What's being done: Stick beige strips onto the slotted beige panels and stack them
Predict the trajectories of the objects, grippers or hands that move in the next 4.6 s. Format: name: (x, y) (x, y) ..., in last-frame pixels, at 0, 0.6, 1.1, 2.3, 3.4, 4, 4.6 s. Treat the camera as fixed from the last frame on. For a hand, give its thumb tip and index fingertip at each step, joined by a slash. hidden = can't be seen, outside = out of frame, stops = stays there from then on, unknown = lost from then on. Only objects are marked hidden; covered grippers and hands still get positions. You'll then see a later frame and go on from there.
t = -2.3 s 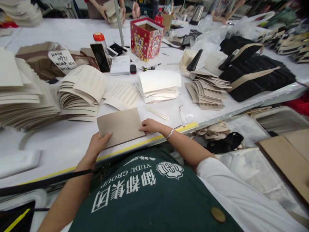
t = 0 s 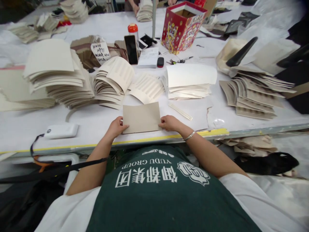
left hand: (129, 126)/(126, 121) (128, 126)/(126, 121) (134, 133)/(141, 130) (160, 130)/(163, 127) stops
right hand: (161, 125)/(162, 127) (160, 125)/(162, 127) (161, 124)/(162, 126) (161, 117)/(163, 118) (163, 123)/(164, 125) (163, 123)/(163, 126) (161, 117)/(160, 117)

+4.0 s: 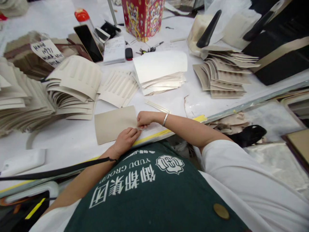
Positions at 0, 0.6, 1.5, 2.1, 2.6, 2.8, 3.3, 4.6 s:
left hand: (137, 136)/(141, 132) (137, 135)/(140, 132) (137, 128)/(135, 128) (136, 129)/(134, 124) (136, 129)/(134, 125) (136, 129)/(134, 125) (112, 140)/(119, 135) (121, 143)/(116, 141)
right hand: (141, 126)/(142, 129) (138, 120)/(137, 120) (136, 115)/(135, 114) (134, 110)/(133, 109) (134, 105)/(133, 106) (133, 105)/(132, 105) (136, 128)/(131, 128) (130, 139)/(130, 137)

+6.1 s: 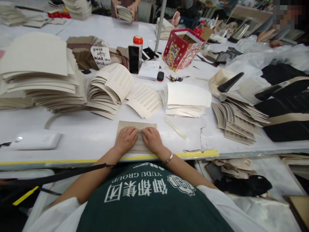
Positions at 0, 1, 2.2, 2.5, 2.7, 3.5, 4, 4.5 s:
beige slotted panel: (137, 137) (137, 139) (141, 140) (141, 140) (141, 139) (138, 140) (142, 142) (144, 146)
flat cream plastic scraper stick: (176, 128) (176, 128) (169, 133) (158, 132) (166, 124) (120, 139) (164, 139) (174, 139)
left hand: (136, 135)/(136, 132) (134, 132)/(132, 126) (139, 138)/(137, 127) (139, 137)/(136, 127) (138, 137)/(136, 127) (120, 138)/(123, 130) (134, 145)/(131, 133) (139, 156)/(132, 140)
right hand: (144, 135)/(142, 132) (146, 131)/(147, 129) (167, 130)/(170, 124) (157, 134)/(160, 127) (166, 126)/(168, 119) (125, 151)/(122, 136) (164, 138)/(167, 129) (172, 142)/(175, 135)

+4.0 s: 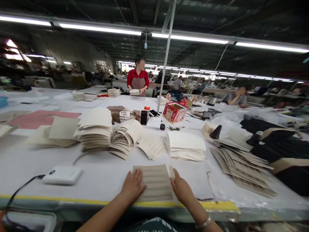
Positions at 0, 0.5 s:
flat cream plastic scraper stick: (172, 179) (184, 184)
left hand: (145, 185)/(142, 172) (150, 198)/(142, 179)
right hand: (172, 177)/(174, 169) (182, 186)/(185, 179)

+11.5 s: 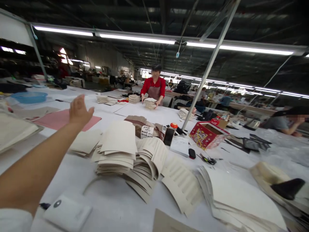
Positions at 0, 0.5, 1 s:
left hand: (91, 110)/(81, 98) (97, 135)/(92, 121) (81, 148)/(80, 140)

